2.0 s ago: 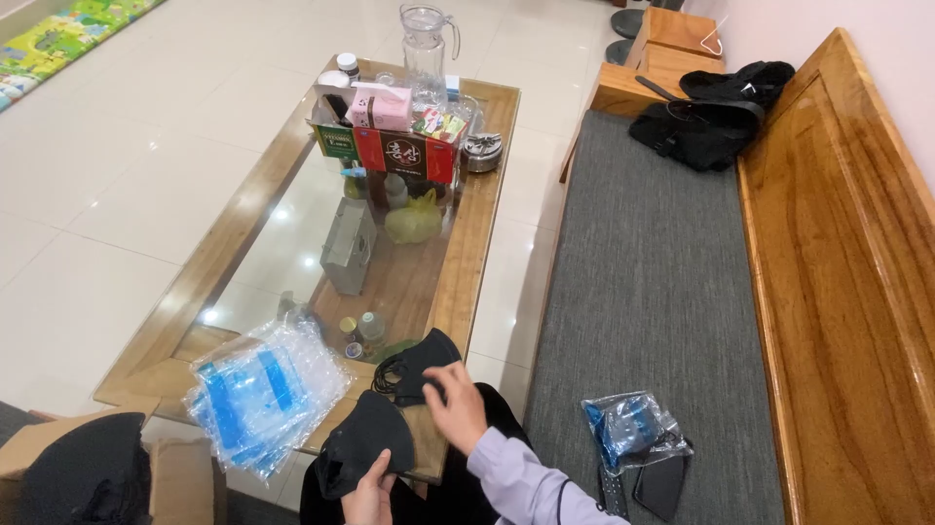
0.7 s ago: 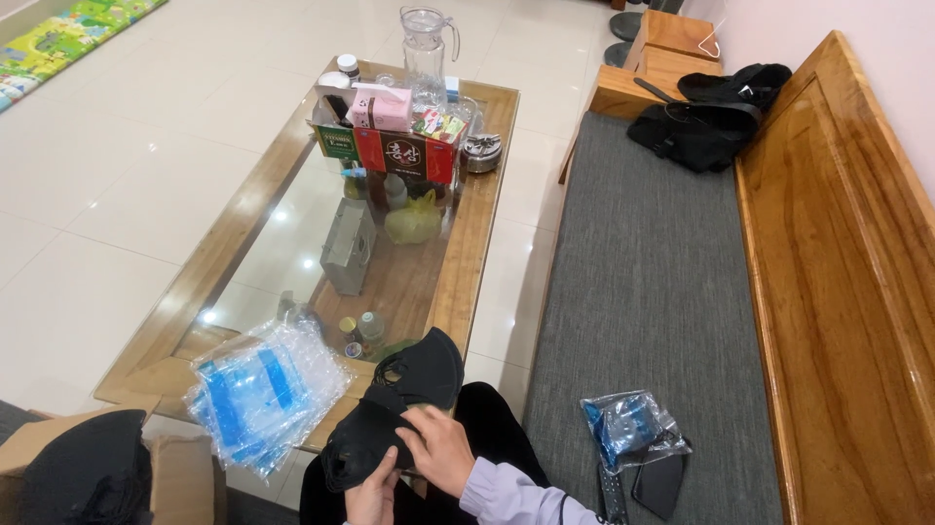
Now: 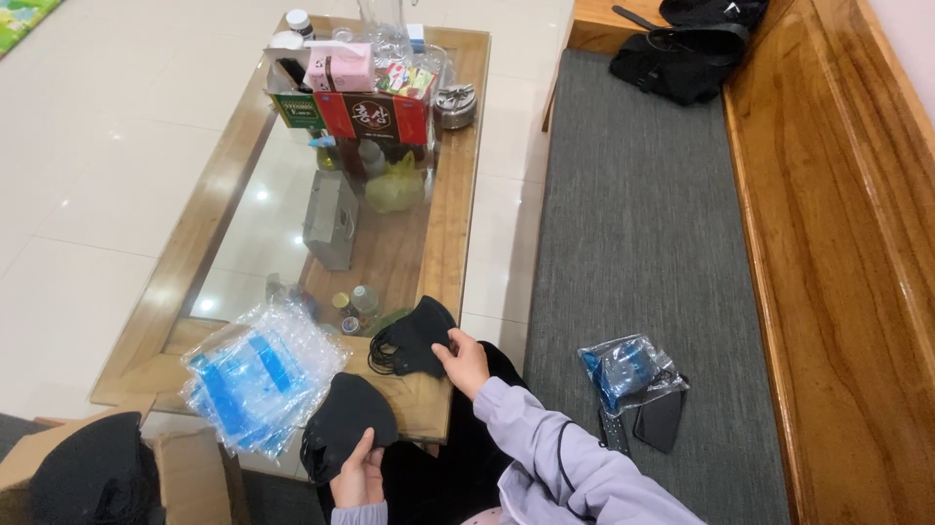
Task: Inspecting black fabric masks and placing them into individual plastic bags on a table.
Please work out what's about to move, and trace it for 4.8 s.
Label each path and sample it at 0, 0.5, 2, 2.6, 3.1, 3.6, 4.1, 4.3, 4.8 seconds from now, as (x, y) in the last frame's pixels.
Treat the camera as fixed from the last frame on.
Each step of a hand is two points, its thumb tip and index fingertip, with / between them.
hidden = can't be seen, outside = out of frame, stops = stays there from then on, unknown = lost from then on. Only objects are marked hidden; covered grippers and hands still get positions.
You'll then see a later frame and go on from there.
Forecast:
stack of black fabric masks: (349, 424) (357, 421) (367, 415) (366, 422) (365, 417) (356, 428) (361, 425) (363, 424) (370, 421)
black fabric mask: hidden hidden hidden (374, 403) (392, 341) (407, 330) stops
left hand: (374, 429)/(362, 431) (384, 426)/(350, 420) (398, 419)/(368, 408) (403, 421)/(382, 404) (389, 426)/(359, 415) (380, 433)/(349, 424) (387, 432)/(351, 427) (390, 431)/(362, 426) (394, 430)/(360, 425)
right hand: (434, 345)/(455, 352) (435, 345)/(447, 319) (400, 395)/(399, 363) (400, 402)/(402, 391) (409, 336)/(421, 339) (425, 322)/(439, 331) (436, 326)/(444, 316) stops

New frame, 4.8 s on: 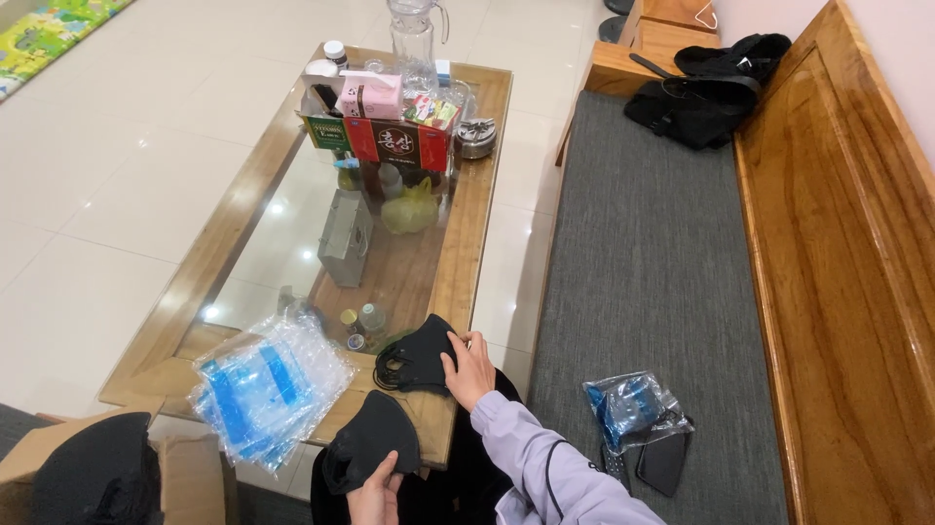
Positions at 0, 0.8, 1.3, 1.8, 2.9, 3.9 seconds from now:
black fabric mask: hidden hidden hidden hidden (376, 423) (420, 355)
left hand: (395, 451)/(361, 443) (394, 443)/(365, 430) (393, 446)/(366, 429) (393, 448)/(372, 434) (404, 446)/(382, 426) (390, 449)/(360, 437)
right hand: (444, 353)/(450, 333) (399, 420)/(398, 393) (396, 434)/(395, 406) (399, 433)/(397, 402) (405, 415)/(406, 402) (445, 358)/(453, 333)

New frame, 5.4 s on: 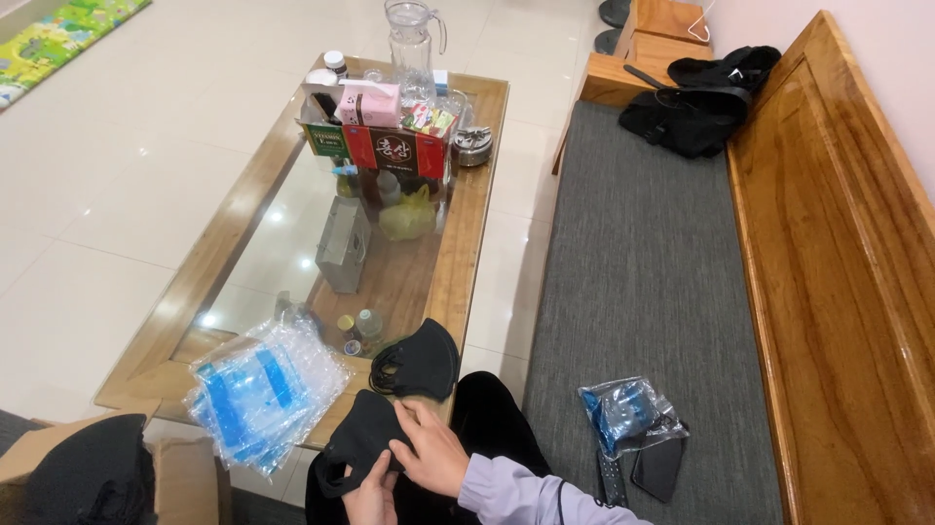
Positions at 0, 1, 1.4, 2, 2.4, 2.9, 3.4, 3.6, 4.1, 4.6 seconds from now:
stack of black fabric masks: (359, 440) (357, 445) (363, 444) (370, 442) (370, 440) (371, 439) (370, 436) (368, 429) (359, 412) (352, 429)
left hand: (387, 451)/(365, 436) (377, 456)/(347, 448) (382, 454)/(353, 449) (388, 453)/(360, 444) (389, 452)/(361, 445) (389, 451)/(361, 444) (388, 444)/(362, 438) (385, 439)/(359, 429) (383, 424)/(359, 403) (387, 432)/(370, 414)
right hand: (392, 441)/(395, 400) (419, 367)/(427, 368) (435, 362)/(445, 348) (435, 363)/(439, 343) (435, 362)/(439, 343) (434, 362)/(439, 342) (424, 376)/(426, 355) (411, 401)/(407, 381) (403, 412)/(400, 378) (393, 430)/(391, 414)

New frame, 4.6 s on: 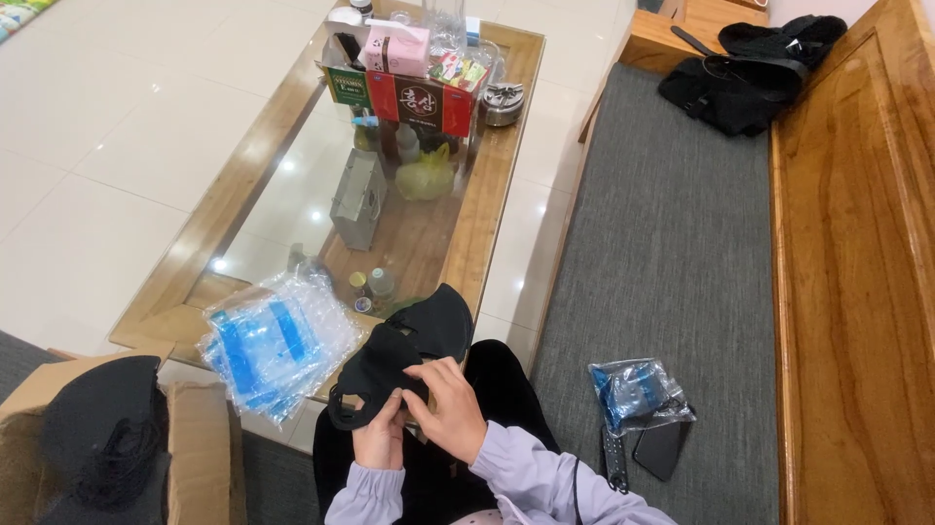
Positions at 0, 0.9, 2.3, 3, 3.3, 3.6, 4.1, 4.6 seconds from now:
stack of black fabric masks: (365, 385) (370, 401) (378, 395) (377, 395) (374, 393) (376, 401) (361, 401) (366, 398)
black fabric mask: (380, 366) (429, 324) (432, 322) (432, 322) (432, 322) (432, 322) hidden hidden
black fabric mask: hidden hidden hidden hidden hidden (386, 382) (427, 324) (426, 324)
left hand: (399, 391)/(383, 373) (389, 411)/(363, 397) (398, 407)/(369, 395) (401, 405)/(379, 391) (401, 404)/(381, 389) (402, 407)/(379, 389) (381, 409)/(350, 404) (387, 410)/(359, 401)
right hand: (407, 390)/(406, 374) (456, 329)/(464, 315) (437, 342)/(438, 322) (408, 384)/(411, 373) (408, 390)/(411, 385) (413, 375)/(411, 364) (451, 329)/(455, 326) (453, 328)/(460, 305)

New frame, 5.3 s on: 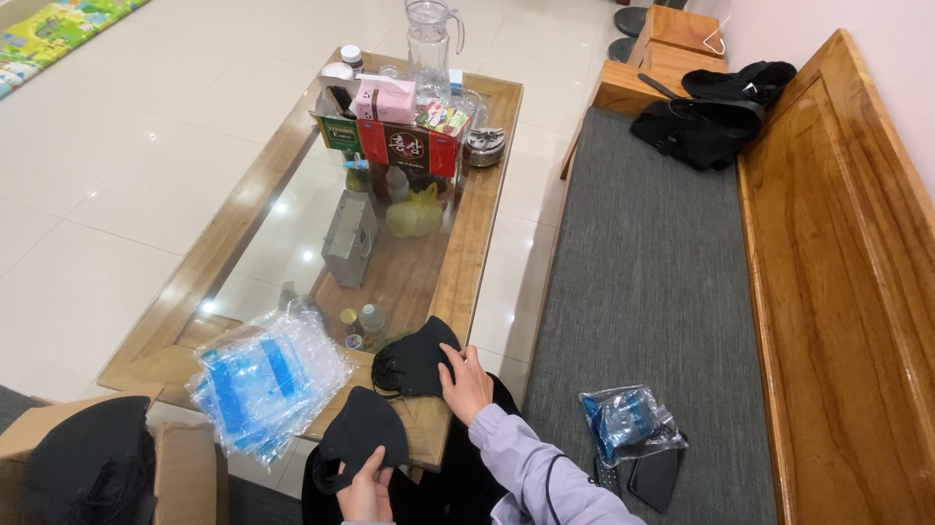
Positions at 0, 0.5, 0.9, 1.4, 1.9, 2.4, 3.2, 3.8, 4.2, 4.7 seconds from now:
stack of black fabric masks: (361, 437) (366, 432) (365, 431) (359, 437) (364, 438) (343, 442) (355, 436) stops
black fabric mask: hidden hidden hidden (370, 421) (374, 419) (416, 358) stops
left hand: (381, 447)/(353, 438) (385, 445)/(357, 434) (388, 442)/(366, 428) (388, 444)/(371, 428) (389, 444)/(366, 428) (363, 451)/(329, 452) (373, 446)/(343, 446) (378, 445)/(345, 446) (383, 442)/(356, 433) (387, 443)/(367, 427)
right hand: (441, 363)/(442, 344) (426, 374)/(425, 357) (397, 422)/(398, 392) (391, 429)/(398, 420) (400, 407)/(400, 397) (440, 357)/(447, 349) (440, 357)/(446, 337) (439, 358)/(448, 335) (388, 428)/(387, 394) (389, 430)/(393, 413)

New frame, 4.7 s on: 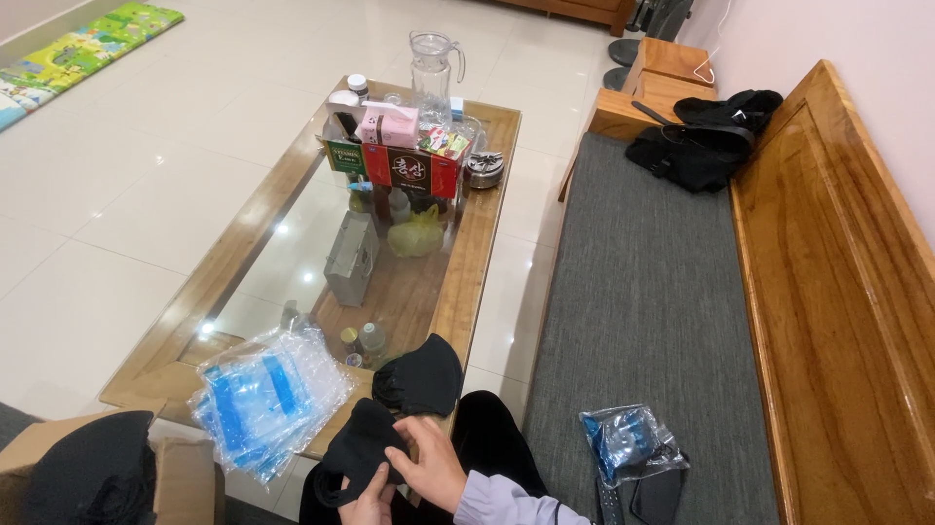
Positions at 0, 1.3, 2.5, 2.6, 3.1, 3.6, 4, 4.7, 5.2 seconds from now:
black fabric mask: (367, 439) (415, 376) (422, 376) (422, 376) (422, 376) (422, 376) (422, 376) hidden hidden
black fabric mask: hidden hidden hidden hidden hidden (370, 442) (376, 435) (415, 375) (415, 376)
left hand: (386, 464)/(367, 447) (375, 467)/(343, 476) (383, 462)/(347, 469) (383, 465)/(349, 465) (382, 466)/(351, 475) (389, 465)/(357, 461) (392, 465)/(359, 457) (357, 475)/(328, 474) (371, 472)/(342, 478)
right hand: (389, 449)/(393, 432) (436, 381)/(449, 353) (392, 448)/(391, 417) (392, 450)/(391, 419) (393, 450)/(391, 422) (393, 444)/(398, 440) (399, 435)/(404, 436) (440, 368)/(443, 366) (441, 372)/(448, 353)

